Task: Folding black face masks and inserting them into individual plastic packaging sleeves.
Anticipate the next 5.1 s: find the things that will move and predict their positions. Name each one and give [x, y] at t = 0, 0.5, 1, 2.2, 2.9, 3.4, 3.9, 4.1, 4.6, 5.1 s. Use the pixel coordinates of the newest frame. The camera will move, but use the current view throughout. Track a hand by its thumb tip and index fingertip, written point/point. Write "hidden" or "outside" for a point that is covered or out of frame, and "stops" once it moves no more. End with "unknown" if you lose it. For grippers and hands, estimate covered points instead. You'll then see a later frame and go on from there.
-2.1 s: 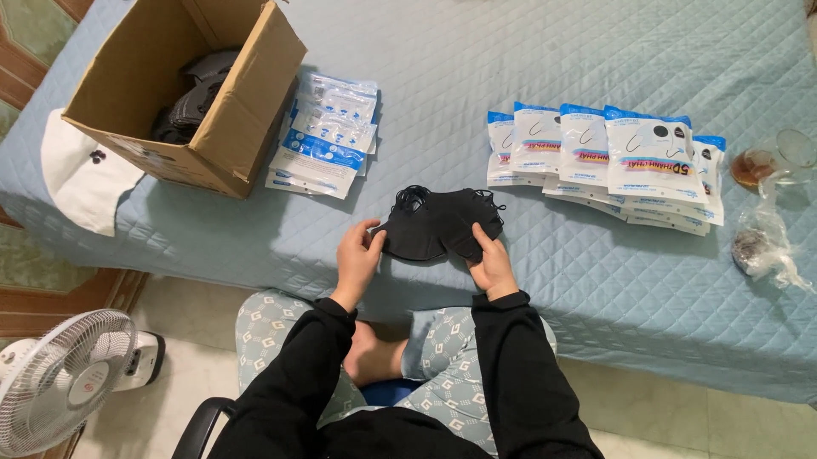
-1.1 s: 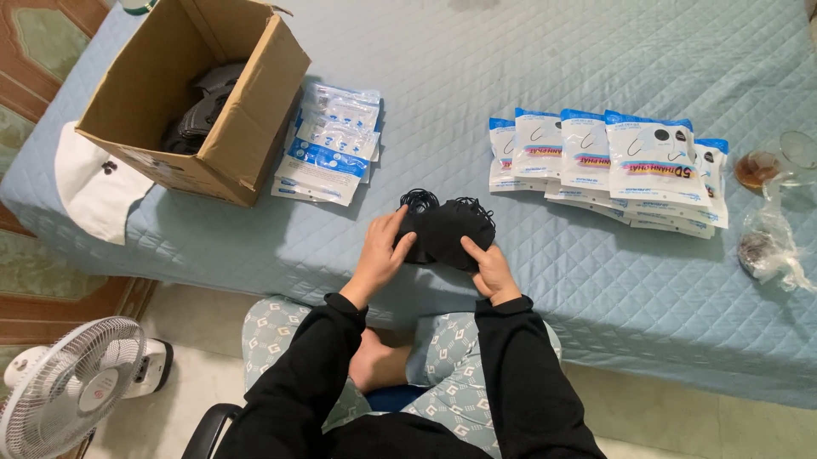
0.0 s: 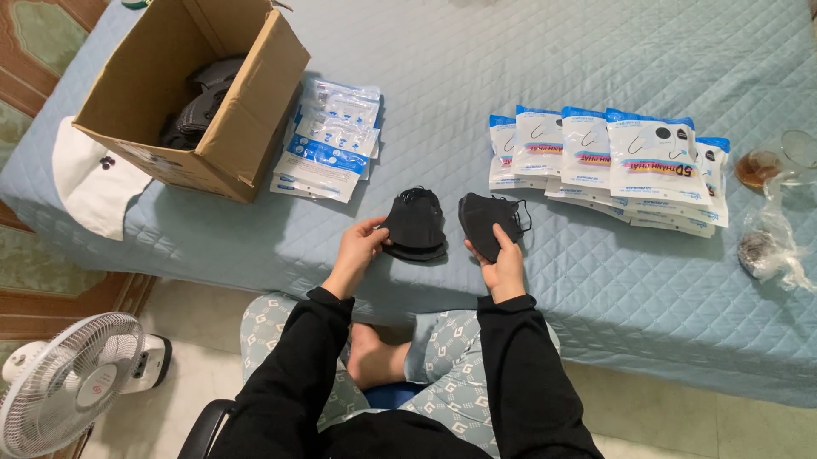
bunch of black face masks: [489, 224] [475, 228] [477, 229] [478, 243] [475, 248] [466, 242] stops
left hand: [388, 232]/[387, 220] [386, 239]/[387, 222] [404, 326]/[402, 327] [379, 365]/[359, 360] [387, 309]/[376, 313] [355, 290]/[353, 286] [354, 249]/[352, 237] [354, 253]/[352, 239] [357, 259]/[353, 246] [352, 260]/[350, 253]
right hand: [493, 222]/[492, 222] [482, 224]/[478, 220] [485, 225]/[484, 223] [473, 245]/[486, 257] [457, 253]/[473, 260] [463, 248]/[468, 250] [462, 246]/[463, 251] [461, 249]/[460, 254] [462, 250]/[463, 254] [462, 246]/[466, 245]

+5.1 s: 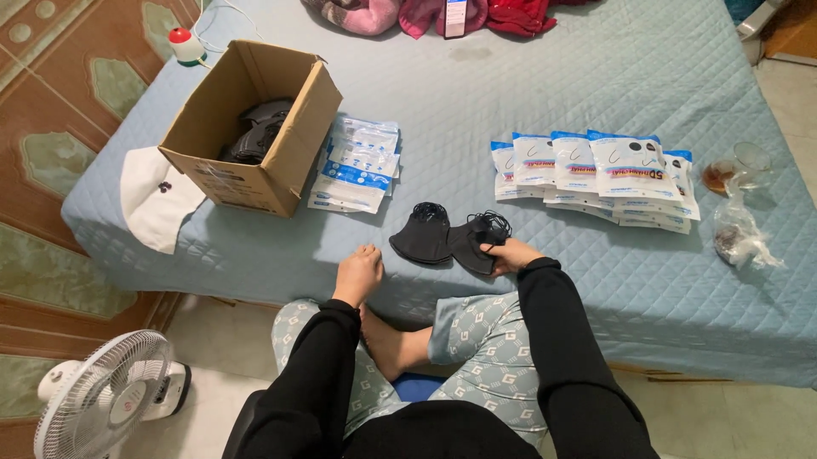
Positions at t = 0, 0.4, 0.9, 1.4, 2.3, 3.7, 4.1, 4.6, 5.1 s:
bunch of black face masks: [475, 245] [494, 230] [479, 232] [470, 239] [486, 232] [478, 227] [478, 220] [461, 231] [461, 231]
black face mask: hidden hidden hidden [467, 238] [442, 214] [426, 236] [426, 236] hidden hidden
left hand: [380, 263]/[378, 257] [378, 262]/[376, 258] [380, 255]/[380, 250] [451, 240]/[446, 225] [417, 219]/[419, 210] [427, 265]/[408, 212] [426, 266]/[405, 215] [438, 237]/[431, 214] [433, 240]/[429, 227]
right hand: [476, 247]/[478, 249] [502, 223]/[505, 220] [502, 215]/[478, 225] [484, 225]/[466, 237] [502, 221]/[488, 226] [495, 216]/[485, 225] [494, 216]/[479, 219] [472, 227]/[464, 231] [472, 227]/[465, 229]

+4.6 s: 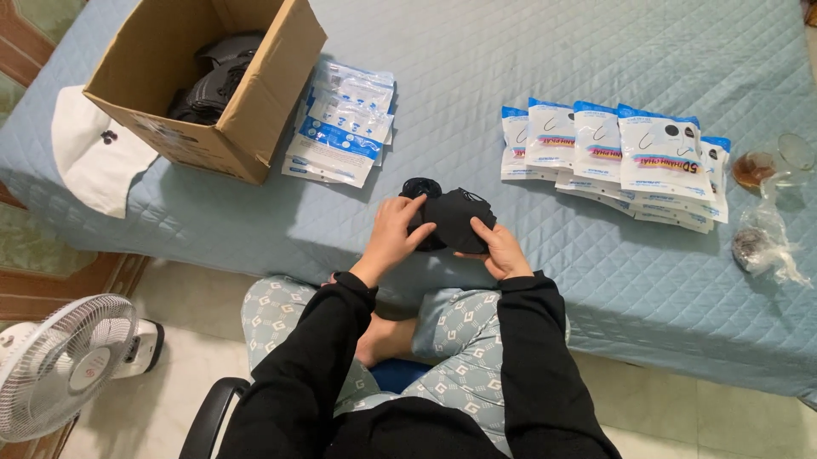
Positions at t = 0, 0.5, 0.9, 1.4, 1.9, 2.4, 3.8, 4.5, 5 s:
bunch of black face masks: [458, 219] [459, 219] [458, 222] [460, 223] [493, 210] [486, 211] [454, 235] [455, 225] [445, 230]
black face mask: hidden hidden [455, 225] [447, 229] [415, 210] [414, 220] hidden hidden hidden
left hand: [432, 226]/[425, 198] [426, 229]/[422, 213] [427, 232]/[424, 221] [419, 228]/[415, 225] [391, 213]/[388, 209] [389, 221]/[388, 209] [407, 252]/[390, 196] [391, 241]/[373, 195] [401, 219]/[401, 202]
right hand: [471, 218]/[462, 219] [471, 216]/[462, 216] [467, 218]/[461, 220] [472, 215]/[465, 217] [513, 207]/[509, 207] [507, 208]/[502, 207] [470, 222]/[463, 221] [473, 225]/[464, 216] [458, 233]/[453, 223]

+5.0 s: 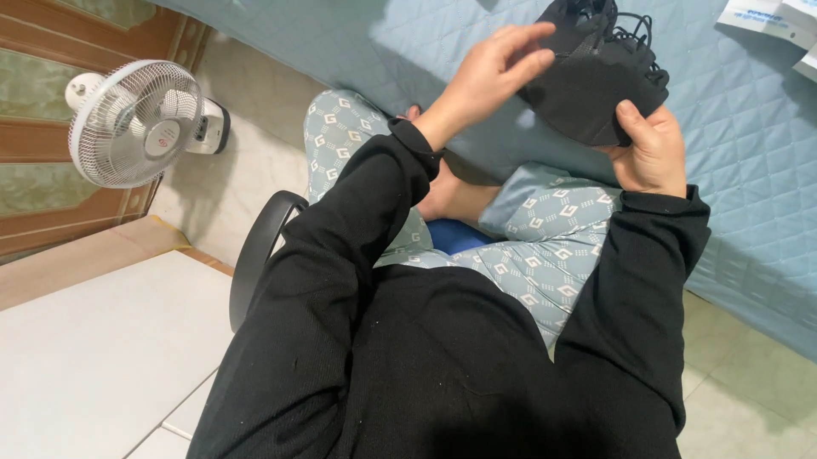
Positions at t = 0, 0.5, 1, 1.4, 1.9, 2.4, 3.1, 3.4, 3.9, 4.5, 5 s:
bunch of black face masks: [597, 92] [597, 93] [598, 82] [680, 69] [663, 72] [661, 74] [648, 72] [642, 71] [635, 74] [626, 82] [665, 72]
black face mask: hidden hidden [584, 87] [586, 24] [552, 57] [564, 61] hidden hidden hidden hidden hidden
black face mask: hidden hidden hidden hidden hidden hidden hidden hidden [629, 76] [602, 81] [557, 50]
left hand: [547, 57]/[554, 27] [545, 78]/[557, 43] [530, 67]/[540, 54] [535, 4]/outside [514, 40]/[524, 30] [546, 57]/[558, 28] outside outside [591, 61]/[594, 29] [558, 63]/[567, 43] [516, 43]/[520, 23]
right hand: [619, 102]/[614, 83] [616, 99]/[611, 78] [631, 94]/[632, 73] [690, 86]/[691, 77] [677, 86]/[678, 83] [676, 87]/[676, 88] [672, 82]/[668, 84] [685, 78]/[659, 70] [663, 78]/[652, 84] [651, 80]/[643, 81] [696, 84]/[687, 81]

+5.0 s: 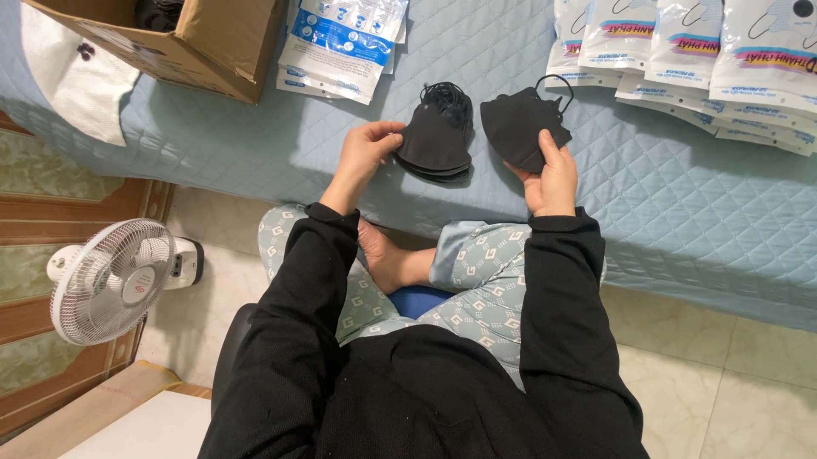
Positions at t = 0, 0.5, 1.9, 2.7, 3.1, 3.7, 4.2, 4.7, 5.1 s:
bunch of black face masks: [522, 129] [517, 132] [496, 147] [511, 136] [491, 143] [485, 149] [482, 148] [488, 145] [523, 127]
black face mask: hidden hidden [462, 150] [432, 139] hidden hidden hidden hidden hidden
black face mask: hidden hidden hidden hidden hidden [483, 150] [474, 148] [464, 136] [436, 125]
left hand: [401, 139]/[401, 124] [402, 144]/[402, 129] [425, 150]/[426, 141] [398, 145]/[398, 129] [437, 145]/[438, 127] [452, 157]/[451, 140] [443, 147]/[446, 140] [422, 137]/[426, 131] [401, 126]/[403, 121]
right hand: [547, 132]/[542, 130] [543, 133]/[538, 133] [511, 136]/[502, 144] [542, 131]/[532, 133] [520, 135]/[515, 139] [508, 139]/[513, 150] [516, 132]/[510, 144] [519, 136]/[512, 144] [565, 131]/[553, 137]

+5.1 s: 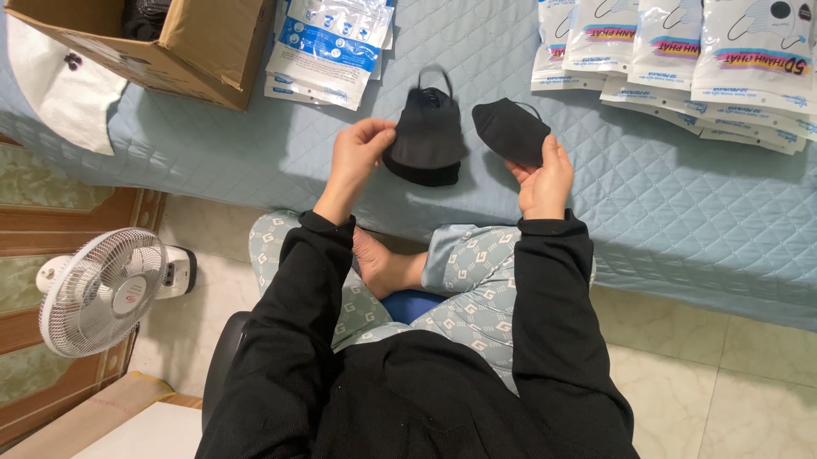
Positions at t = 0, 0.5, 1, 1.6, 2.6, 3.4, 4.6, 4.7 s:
stack of black face masks: [424, 147] [424, 147] [424, 147] [433, 143] [440, 171] [430, 182] stops
bunch of black face masks: [512, 131] [496, 135] [465, 153] hidden hidden hidden hidden hidden
left hand: [391, 132]/[393, 127] [390, 146]/[389, 136] [432, 145]/[435, 136] [396, 148]/[390, 124] [442, 168]/[430, 149] [426, 166]/[426, 123] [446, 195]/[435, 152] [440, 190]/[430, 151]
right hand: [553, 135]/[541, 141] [540, 134]/[529, 142] [503, 141]/[498, 147] [471, 155]/[472, 145] [463, 175]/[456, 154] [443, 179]/[441, 147] [452, 171]/[452, 150] [450, 173]/[449, 155]

